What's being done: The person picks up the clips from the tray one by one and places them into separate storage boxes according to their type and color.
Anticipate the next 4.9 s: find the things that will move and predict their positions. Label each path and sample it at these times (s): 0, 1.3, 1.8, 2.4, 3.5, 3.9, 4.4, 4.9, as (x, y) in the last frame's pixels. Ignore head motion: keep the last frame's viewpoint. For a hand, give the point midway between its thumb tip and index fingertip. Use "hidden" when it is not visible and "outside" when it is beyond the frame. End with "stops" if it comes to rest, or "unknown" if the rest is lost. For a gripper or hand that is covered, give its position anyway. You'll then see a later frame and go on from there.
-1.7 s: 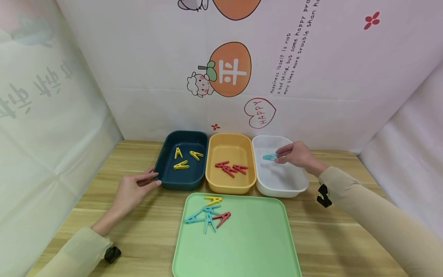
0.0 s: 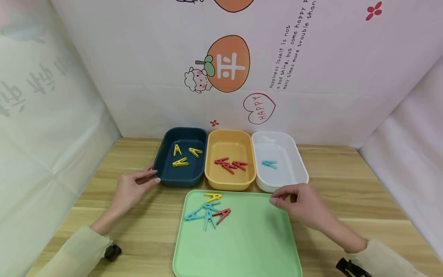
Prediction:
red clothespin: (222, 215) (222, 215) (222, 215) (222, 215) (228, 216) (241, 218) (240, 221) (244, 219)
right hand: (276, 201) (254, 214) (252, 213) (239, 211) (237, 218) (248, 221) (252, 216) (256, 218)

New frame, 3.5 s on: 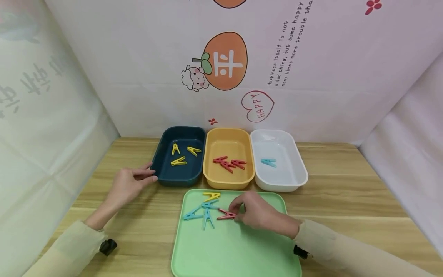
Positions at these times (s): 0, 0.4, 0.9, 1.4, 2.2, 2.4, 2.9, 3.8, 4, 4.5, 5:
red clothespin: (227, 215) (240, 218) (239, 220) (243, 218) (248, 215) stops
right hand: (236, 217) (247, 220) (251, 215) (255, 217) (258, 217) (259, 217) (260, 218) (261, 216) stops

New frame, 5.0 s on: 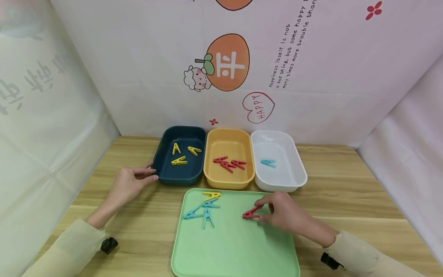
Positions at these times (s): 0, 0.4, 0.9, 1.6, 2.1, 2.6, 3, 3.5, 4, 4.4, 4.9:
red clothespin: (251, 214) (250, 209) (249, 198) (250, 178) (246, 161) (241, 152) (235, 146) (226, 146) (228, 147) stops
right hand: (260, 214) (260, 208) (260, 198) (261, 180) (258, 163) (251, 153) (245, 148) (236, 146) (238, 148) stops

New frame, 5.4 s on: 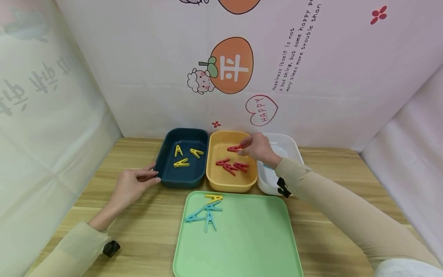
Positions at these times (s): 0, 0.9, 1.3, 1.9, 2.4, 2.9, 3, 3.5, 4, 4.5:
red clothespin: (235, 148) (241, 161) stops
right hand: (243, 149) (257, 156) (265, 172) (270, 195) (269, 207) (254, 213) (251, 214) (228, 217) (214, 214) (206, 216)

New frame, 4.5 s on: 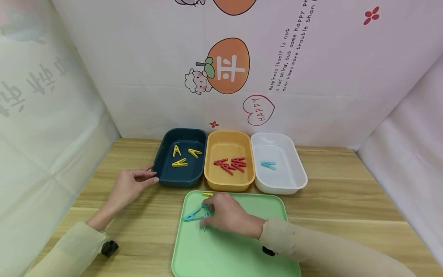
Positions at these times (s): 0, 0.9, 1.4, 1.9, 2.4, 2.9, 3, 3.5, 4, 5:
light blue clothespin: (206, 221) (229, 220) (241, 218) (247, 217) (248, 218) (252, 217) (254, 217) (256, 217) (256, 216) (256, 208)
right hand: (204, 215) (232, 222) (247, 223) (257, 221) (259, 222) (263, 220) (264, 220) (266, 220) (266, 219) (266, 208)

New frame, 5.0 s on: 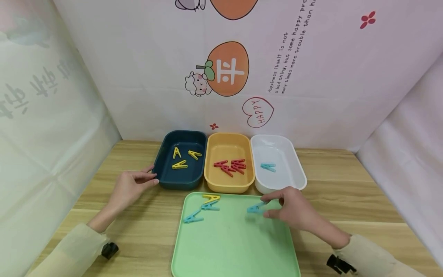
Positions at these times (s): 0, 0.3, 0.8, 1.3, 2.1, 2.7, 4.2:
light blue clothespin: (255, 209) (259, 197) (268, 182) (277, 167) (281, 153) (276, 152) (278, 163)
right hand: (266, 209) (270, 198) (280, 184) (288, 169) (291, 155) stops

